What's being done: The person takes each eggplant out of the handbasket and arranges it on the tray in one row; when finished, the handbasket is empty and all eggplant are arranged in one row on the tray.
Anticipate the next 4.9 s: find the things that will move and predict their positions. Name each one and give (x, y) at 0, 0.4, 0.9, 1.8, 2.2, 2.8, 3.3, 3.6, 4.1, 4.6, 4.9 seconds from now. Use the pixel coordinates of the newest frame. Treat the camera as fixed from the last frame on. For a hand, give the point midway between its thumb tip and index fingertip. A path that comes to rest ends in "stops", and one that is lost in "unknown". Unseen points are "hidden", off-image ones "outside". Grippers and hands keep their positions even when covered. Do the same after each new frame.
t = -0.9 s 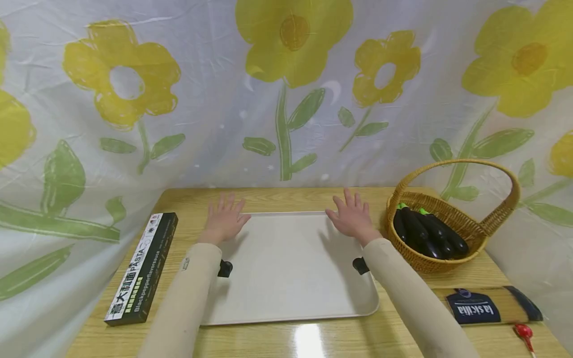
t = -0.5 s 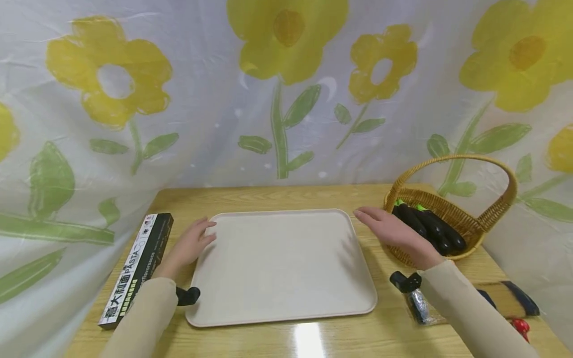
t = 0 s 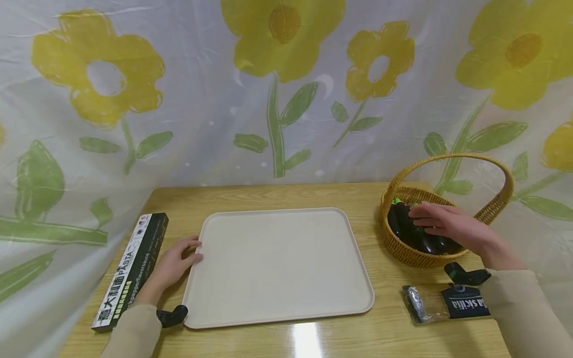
dark purple eggplant with green stem: (406, 221) (406, 221) (406, 221) (406, 221) (408, 220) (407, 221) (409, 221) (413, 221) (411, 227) (390, 238) (359, 240)
right hand: (406, 207) (420, 201) (410, 201) (399, 213) (397, 216) (392, 213) (391, 216) (396, 213) (394, 221) (373, 230) (344, 234)

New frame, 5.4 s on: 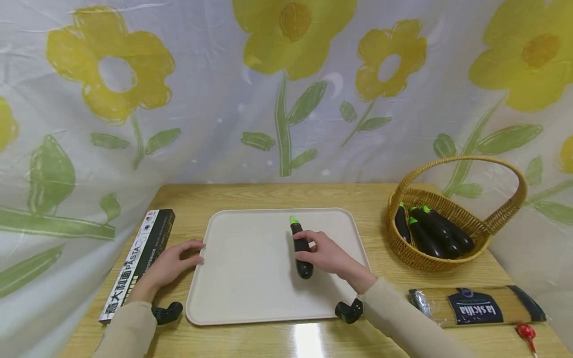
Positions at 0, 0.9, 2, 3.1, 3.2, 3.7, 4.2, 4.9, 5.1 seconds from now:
dark purple eggplant with green stem: (302, 250) (254, 250) (241, 255) (231, 257) (228, 257) (222, 258) stops
right hand: (288, 246) (241, 245) (230, 250) (229, 251) (232, 250) (290, 237) (374, 212) (421, 200) (424, 204)

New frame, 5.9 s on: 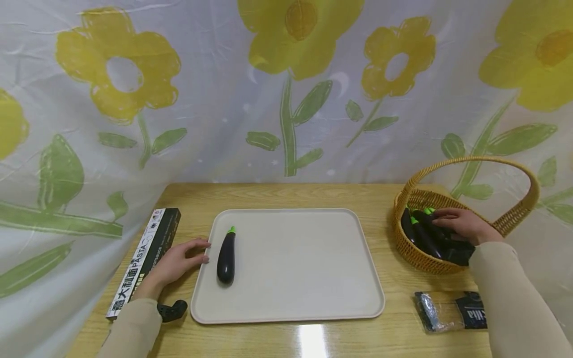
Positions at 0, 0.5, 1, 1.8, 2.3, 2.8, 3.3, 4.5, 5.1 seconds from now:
dark purple eggplant with green stem: (438, 231) (438, 233) (440, 230) (403, 252) (346, 268) (299, 265) (268, 262) (245, 256) (242, 256)
right hand: (424, 216) (419, 219) (422, 214) (388, 240) (333, 262) (286, 258) (256, 257) (236, 251) (235, 252)

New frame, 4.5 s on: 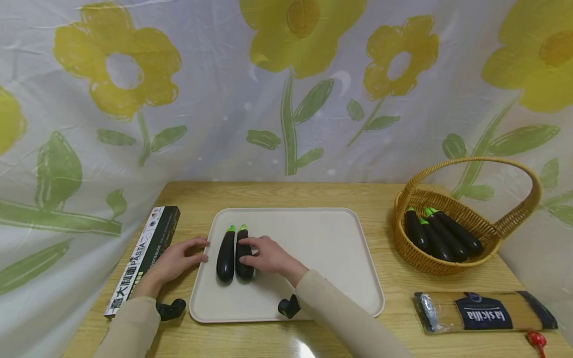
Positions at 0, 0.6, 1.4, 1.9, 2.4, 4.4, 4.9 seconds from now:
right hand: (235, 250) (235, 251) (341, 239) (427, 214) (444, 207) (439, 222) unknown

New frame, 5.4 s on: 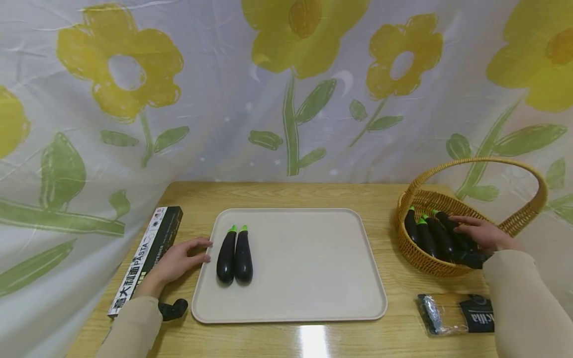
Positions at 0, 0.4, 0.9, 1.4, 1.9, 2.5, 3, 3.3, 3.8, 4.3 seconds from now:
dark purple eggplant with green stem: (457, 233) (462, 234) (465, 229) (448, 248) (393, 263) (321, 268) (292, 258) (281, 258) (267, 254) (260, 255)
right hand: (441, 222) (439, 221) (446, 217) (432, 234) (378, 250) (307, 259) (280, 250) (270, 251) (255, 248) (251, 248)

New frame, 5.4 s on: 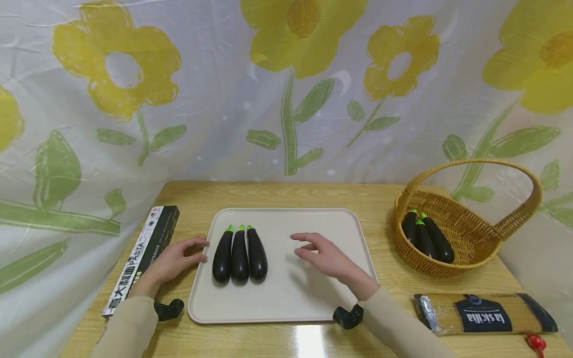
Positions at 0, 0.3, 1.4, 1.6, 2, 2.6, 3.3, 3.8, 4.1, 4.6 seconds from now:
dark purple eggplant with green stem: (439, 239) (439, 239) (439, 239) (439, 239) (439, 239) (439, 239) (439, 240) (441, 241) (444, 240) (450, 231)
right hand: (286, 243) (344, 238) unknown

